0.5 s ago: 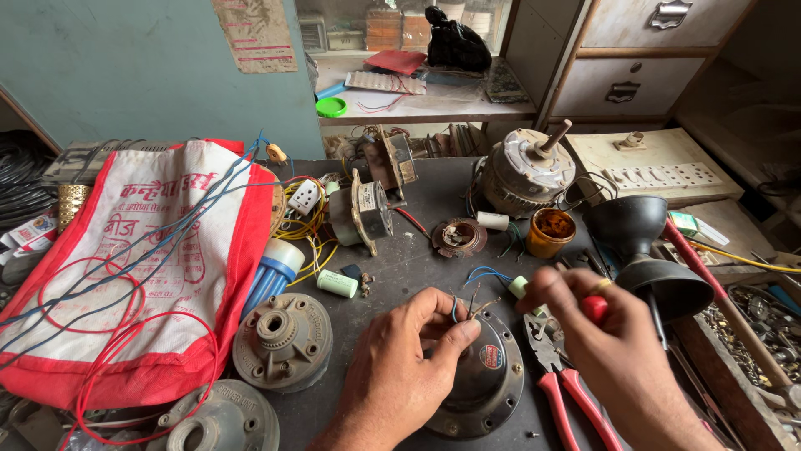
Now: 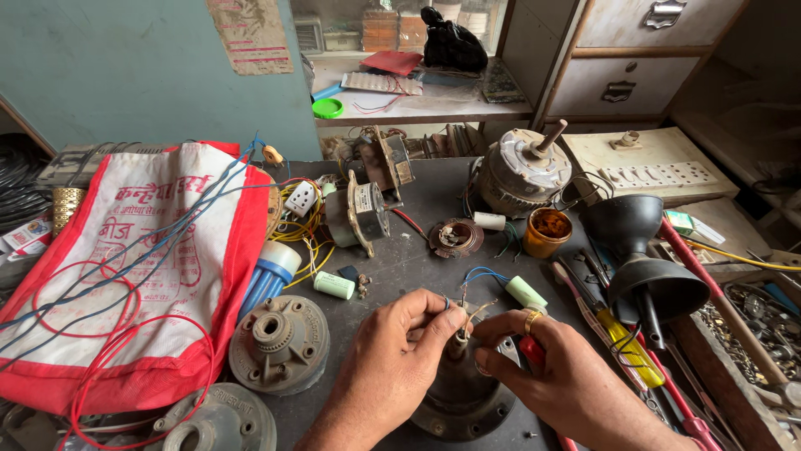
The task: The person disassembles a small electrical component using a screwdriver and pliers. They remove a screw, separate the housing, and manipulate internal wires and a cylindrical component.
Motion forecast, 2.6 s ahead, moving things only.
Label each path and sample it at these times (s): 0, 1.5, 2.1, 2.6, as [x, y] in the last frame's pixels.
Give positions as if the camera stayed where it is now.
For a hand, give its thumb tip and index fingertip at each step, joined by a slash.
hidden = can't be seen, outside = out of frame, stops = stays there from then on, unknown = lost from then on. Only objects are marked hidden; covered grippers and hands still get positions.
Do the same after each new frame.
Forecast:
red-handled screwdriver: [532, 351] [543, 384] [543, 384] [545, 374]
left hand: [457, 312]/[453, 323] [468, 320]/[443, 321] [459, 313]/[437, 297] [199, 245]/[150, 215]
right hand: [479, 362]/[475, 344] [535, 397]/[522, 346] [535, 395]/[520, 344] [530, 388]/[521, 346]

